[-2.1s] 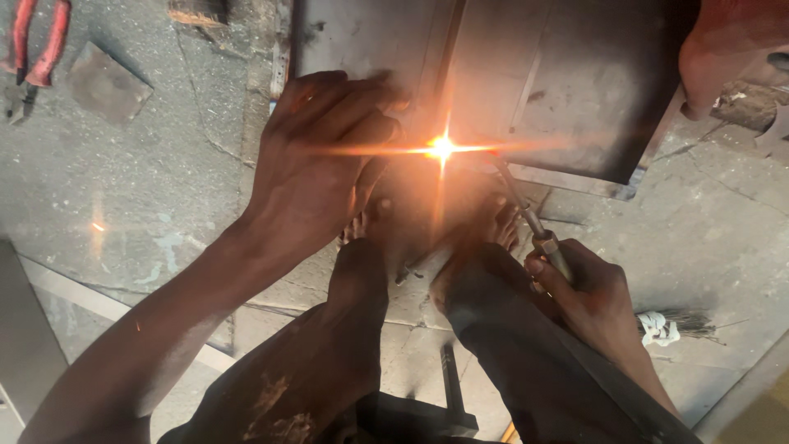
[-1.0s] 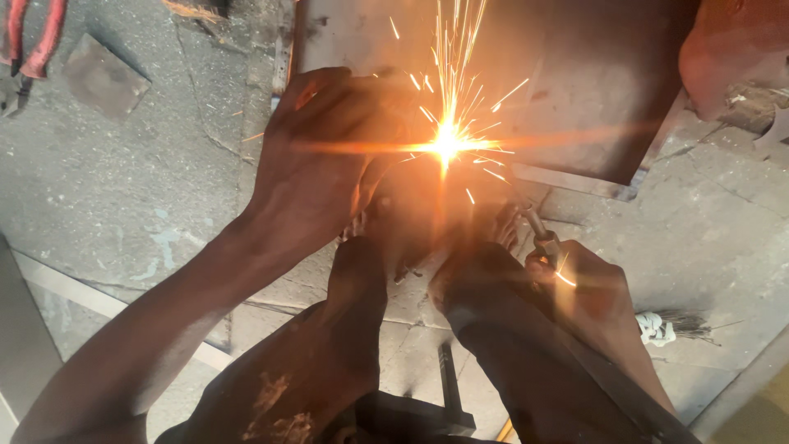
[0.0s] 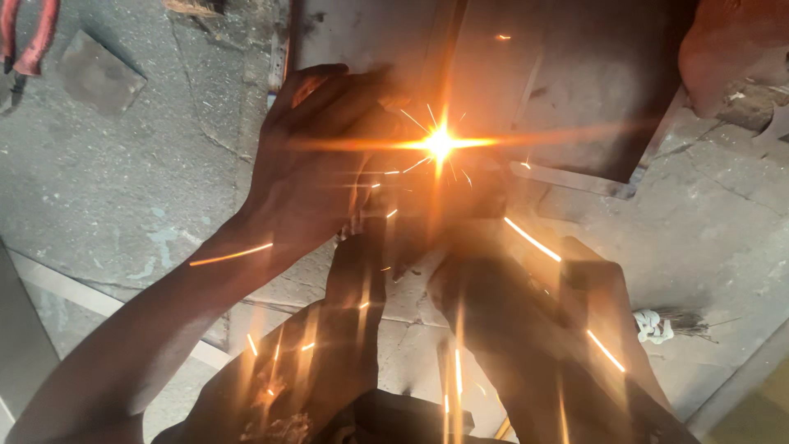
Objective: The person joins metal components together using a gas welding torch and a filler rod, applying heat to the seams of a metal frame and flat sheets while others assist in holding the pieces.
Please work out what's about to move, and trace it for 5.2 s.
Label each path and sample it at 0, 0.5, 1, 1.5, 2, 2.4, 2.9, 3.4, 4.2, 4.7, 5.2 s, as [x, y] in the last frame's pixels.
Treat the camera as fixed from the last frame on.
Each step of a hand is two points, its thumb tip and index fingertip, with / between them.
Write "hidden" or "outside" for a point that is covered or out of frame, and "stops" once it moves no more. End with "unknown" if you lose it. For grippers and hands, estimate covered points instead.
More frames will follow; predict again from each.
left hand: [389, 148]/[394, 127] [377, 141]/[396, 122] [380, 145]/[398, 122] [379, 145]/[394, 128] [373, 159]/[399, 121] [373, 145]/[392, 125] [372, 148]/[396, 118] [372, 151]/[393, 124] [379, 147]/[390, 124] [382, 148]/[393, 128] [399, 155]/[395, 127]

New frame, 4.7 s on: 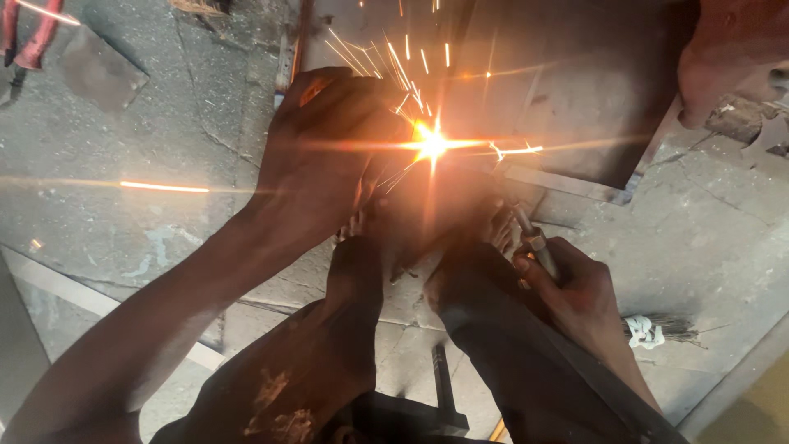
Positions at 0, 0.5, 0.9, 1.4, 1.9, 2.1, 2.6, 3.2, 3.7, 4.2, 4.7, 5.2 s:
gas welding torch: [529, 232] [529, 231] [538, 232] [535, 232] [553, 231] [556, 239] [587, 264] [650, 371] [616, 288] [699, 327] [712, 348] [653, 376]
thin filler rod: [411, 125] [410, 125] [409, 129] [406, 125] [359, 101] [116, 179] outside hidden hidden hidden hidden hidden
left hand: [390, 146]/[402, 127] [407, 154]/[403, 126] [384, 143]/[386, 130] [385, 138]/[388, 136] [319, 119]/[312, 119] [77, 217]/[62, 210] outside unknown
right hand: [522, 262]/[524, 260] [522, 261]/[524, 258] [530, 264]/[531, 253] [527, 264]/[529, 254] [541, 266]/[548, 249] [554, 286]/[568, 254] [558, 299]/[567, 272] [613, 390]/[613, 358] [583, 346]/[599, 304] [649, 386]/[662, 342] [667, 402]/[662, 343] [628, 416]/[629, 383]

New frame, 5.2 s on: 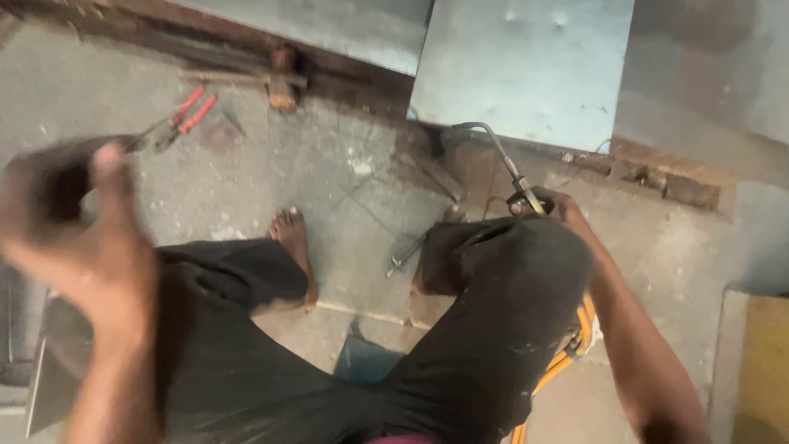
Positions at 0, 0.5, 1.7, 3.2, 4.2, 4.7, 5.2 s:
gas welding torch: [519, 183] [493, 216] [461, 204] [517, 180] [479, 141] [481, 144] [471, 158]
thin filler rod: [148, 131] [377, 219] [366, 208] [366, 208] [354, 168] [352, 89] [384, 93]
metal spark lighter: [404, 258] [404, 258] [414, 211] [409, 223] [403, 204] stops
left hand: [126, 154]/[120, 147] [365, 205]/[351, 201] [422, 238]/[420, 220] [387, 273]/[389, 261] [344, 172]/[347, 168] [340, 91]/[343, 87] [380, 88]/[378, 77]
right hand: [514, 205]/[519, 207] [490, 232]/[493, 229] [462, 220]/[465, 226] [520, 199]/[515, 200] [475, 154]/[477, 168] [475, 165]/[479, 170] [466, 176]/[473, 179]

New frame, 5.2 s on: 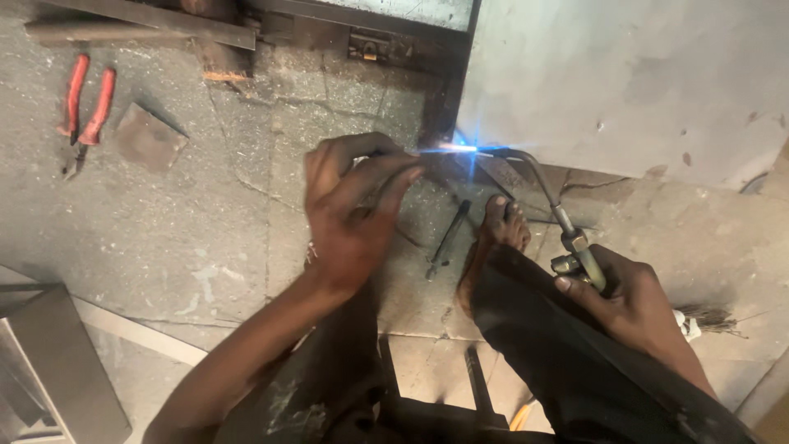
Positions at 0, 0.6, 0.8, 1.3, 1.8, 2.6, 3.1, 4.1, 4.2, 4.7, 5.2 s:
gas welding torch: [571, 234] [563, 224] stops
thin filler rod: [425, 176] [441, 169] [434, 177] [438, 169] stops
left hand: [418, 175]/[414, 161] [428, 187]/[430, 168] [424, 193]/[425, 174] [422, 194]/[421, 181] [424, 194]/[420, 180] [421, 192]/[420, 182] stops
right hand: [561, 281]/[569, 268] [555, 258]/[559, 244] [553, 258]/[560, 240] [551, 258]/[557, 245] [555, 255]/[558, 247] [550, 254]/[553, 236] stops

